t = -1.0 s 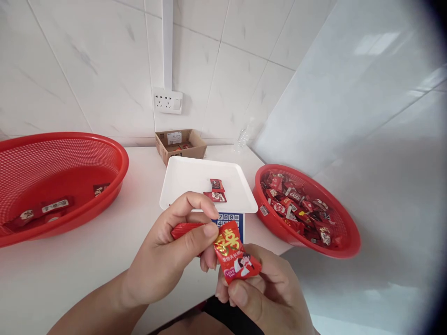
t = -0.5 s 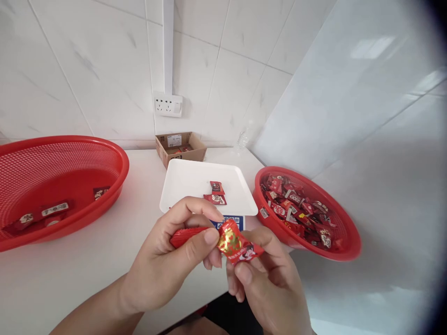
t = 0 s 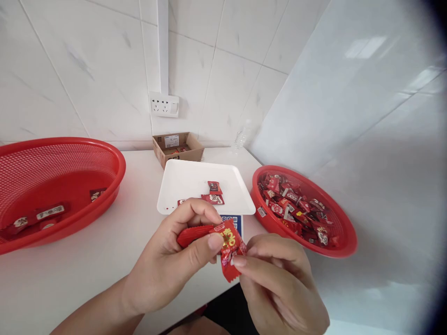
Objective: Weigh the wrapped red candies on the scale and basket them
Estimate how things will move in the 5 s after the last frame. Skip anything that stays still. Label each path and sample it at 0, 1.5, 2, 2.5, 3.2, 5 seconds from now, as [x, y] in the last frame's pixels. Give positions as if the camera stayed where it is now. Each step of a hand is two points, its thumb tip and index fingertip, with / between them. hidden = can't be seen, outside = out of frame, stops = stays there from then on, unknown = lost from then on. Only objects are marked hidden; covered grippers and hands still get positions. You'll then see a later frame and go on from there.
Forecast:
red candy with gold characters and cartoon figure: [230, 248] [232, 258] [227, 253] [224, 252] [233, 265] hidden
red and black wrapped candy: [193, 235] [196, 244] [191, 250] [187, 254] [188, 249] hidden
left hand: [222, 231]/[221, 228] [230, 251]/[233, 235] [236, 263]/[236, 246] [235, 263]/[232, 253] [221, 243]/[223, 239] [5, 272]/[13, 258]
right hand: [248, 253]/[230, 264] [232, 266]/[237, 280] [232, 259]/[234, 279] [229, 265]/[231, 281] [226, 273]/[230, 282] [223, 231]/[214, 215]

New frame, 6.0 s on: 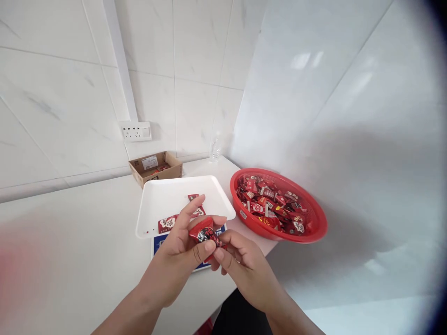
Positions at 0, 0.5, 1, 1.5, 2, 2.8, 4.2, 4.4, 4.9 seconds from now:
red and black wrapped candy: [205, 234] [204, 236] [221, 224] [180, 224] [170, 217] [185, 226] [159, 206] [156, 208] hidden
red packet with white edges: hidden hidden hidden hidden hidden [266, 185] [228, 210] [226, 214] [199, 218]
small red candy with white and gold label: hidden hidden hidden hidden hidden hidden [218, 203] [214, 206] [186, 220]
left hand: [215, 235]/[201, 196] [197, 222]/[190, 208] [145, 195]/[139, 186] [185, 207]/[179, 193] [171, 205]/[165, 192] [195, 212]/[190, 211] [170, 204]/[167, 192] [169, 201]/[165, 187] [196, 226]/[198, 203]
right hand: [211, 246]/[211, 255] [207, 243]/[210, 254] [220, 226]/[224, 239] [240, 216]/[237, 209] [252, 207]/[253, 201] [262, 178]/[262, 182] [229, 209]/[230, 213] [227, 214]/[227, 215] [191, 229]/[195, 216]

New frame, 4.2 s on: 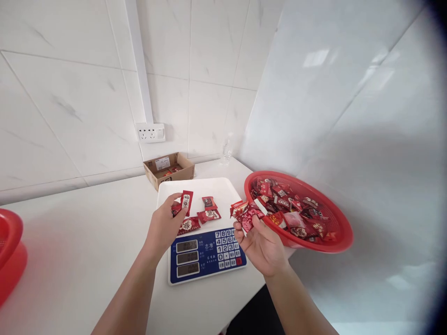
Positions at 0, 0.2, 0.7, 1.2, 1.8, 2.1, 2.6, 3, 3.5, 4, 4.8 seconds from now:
red and black wrapped candy: [176, 208] [174, 210] hidden hidden hidden hidden hidden hidden hidden hidden [195, 267]
red candy with white rectangular label: [186, 202] [188, 210] hidden hidden hidden hidden hidden [186, 211] stops
small orange candy: hidden hidden hidden [218, 221] [231, 216] [229, 224] [224, 223] [220, 223] [214, 222] stops
red packet with white edges: [250, 216] [249, 220] [223, 223] [207, 215] [186, 212] [185, 214] [195, 230] [218, 240] [222, 243] [232, 228] [226, 239]
small red candy with white and gold label: [238, 207] [235, 211] [209, 225] [190, 213] hidden hidden hidden [199, 228] [190, 234] [184, 222] hidden
left hand: [188, 206]/[184, 195] [188, 204]/[182, 189] [220, 231]/[219, 207] [198, 217]/[202, 219] [191, 216]/[185, 228] [188, 220]/[179, 235] [197, 230]/[182, 254] [214, 235]/[210, 240] [216, 230]/[208, 238] [200, 217]/[198, 235] [205, 220]/[211, 237]
right hand: [252, 215]/[252, 218] [250, 220]/[248, 221] [219, 236]/[219, 221] [213, 227]/[206, 207] [232, 220]/[227, 207] [230, 225]/[224, 218] [220, 216]/[214, 207] [217, 238]/[213, 234] [231, 233]/[231, 239] [243, 236]/[246, 229] [233, 237]/[235, 209]

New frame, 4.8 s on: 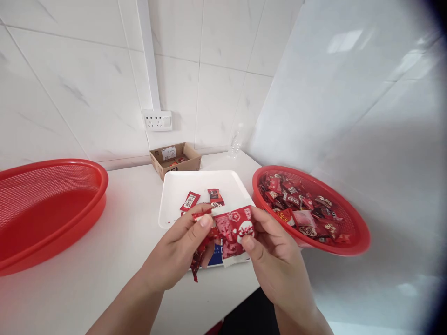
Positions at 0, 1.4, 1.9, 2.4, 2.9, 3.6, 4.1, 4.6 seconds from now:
red and black wrapped candy: [199, 260] [197, 260] [199, 259] [189, 254] [192, 247] hidden hidden [297, 293]
red packet with white edges: [234, 234] [241, 246] [238, 258] [238, 224] [238, 245] [240, 235] [282, 255] [283, 263]
small red candy with white and gold label: hidden [236, 242] [235, 245] [243, 243] [248, 248] [249, 234] hidden hidden
left hand: [212, 212]/[217, 230] [222, 236]/[217, 229] [218, 236]/[214, 231] [210, 242]/[223, 251] [210, 246]/[232, 263] [234, 233]/[247, 217] [302, 322]/[304, 277] [220, 217]/[217, 193]
right hand: [242, 232]/[245, 202] [245, 242]/[240, 253] [242, 252]/[239, 259] [245, 243]/[237, 233] [261, 262]/[236, 241] [256, 225]/[244, 219] [280, 245]/[274, 248] [288, 251]/[278, 256]

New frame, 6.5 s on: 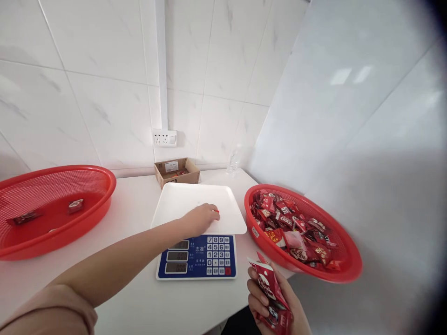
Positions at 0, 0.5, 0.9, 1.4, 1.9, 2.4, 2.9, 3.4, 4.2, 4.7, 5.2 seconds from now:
red and black wrapped candy: [277, 316] [245, 270] [228, 245] [212, 221] [209, 212] stops
small orange candy: [216, 213] [142, 215] [21, 217] stops
red packet with white edges: [266, 282] [236, 251] [199, 215] [193, 212] stops
large red packet with gold lettering: [275, 236] [275, 236] [275, 236] [275, 236] [275, 236] [275, 236] [267, 199] [181, 216] [173, 202] [172, 210] [167, 206]
pink peach candy packet: [294, 240] [294, 240] [294, 240] [294, 240] [294, 240] [277, 236] [252, 230] [210, 220] [188, 225] [181, 228] [175, 231]
left hand: [220, 224]/[221, 218] [111, 194]/[111, 193] [184, 209]/[186, 199] [189, 227]/[194, 217] [185, 227]/[190, 214] [185, 226]/[190, 214] [189, 225]/[193, 211] [177, 212]/[175, 191] [170, 224]/[189, 220] [174, 232]/[170, 252] [169, 225]/[174, 245]
right hand: [267, 265]/[256, 269] [238, 232]/[232, 244] [194, 196]/[195, 202] [203, 194]/[203, 189] [212, 216]/[202, 206] [274, 231]/[275, 225] [271, 205]/[274, 206] [201, 226]/[200, 210] [191, 238]/[198, 203] [191, 239]/[196, 207] [180, 268]/[194, 209]

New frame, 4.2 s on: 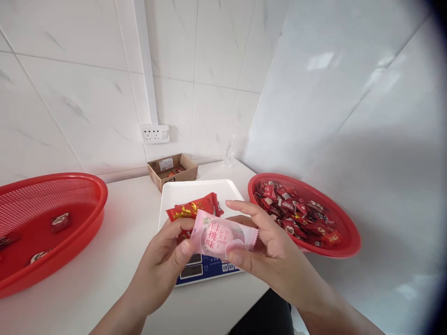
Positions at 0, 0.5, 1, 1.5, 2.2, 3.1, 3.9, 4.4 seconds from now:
large red packet with gold lettering: [194, 209] [192, 218] [191, 216] [192, 218] [199, 229] [204, 235] [195, 227] [197, 227]
pink peach candy packet: [223, 237] [213, 241] [212, 247] [211, 250] [216, 260] [219, 265] [218, 261] [222, 257]
left hand: [193, 236]/[208, 225] [196, 242]/[194, 265] [193, 237]/[200, 258] [192, 240]/[207, 255] [212, 281]/[216, 272] [212, 272]/[231, 277] [201, 259]/[217, 276] [212, 267]/[224, 250]
right hand: [223, 249]/[219, 206] [223, 250]/[216, 210] [215, 286]/[220, 215] [208, 277]/[209, 225] [216, 263]/[211, 259] [220, 265]/[211, 269] [211, 286]/[210, 233] [227, 264]/[232, 228]

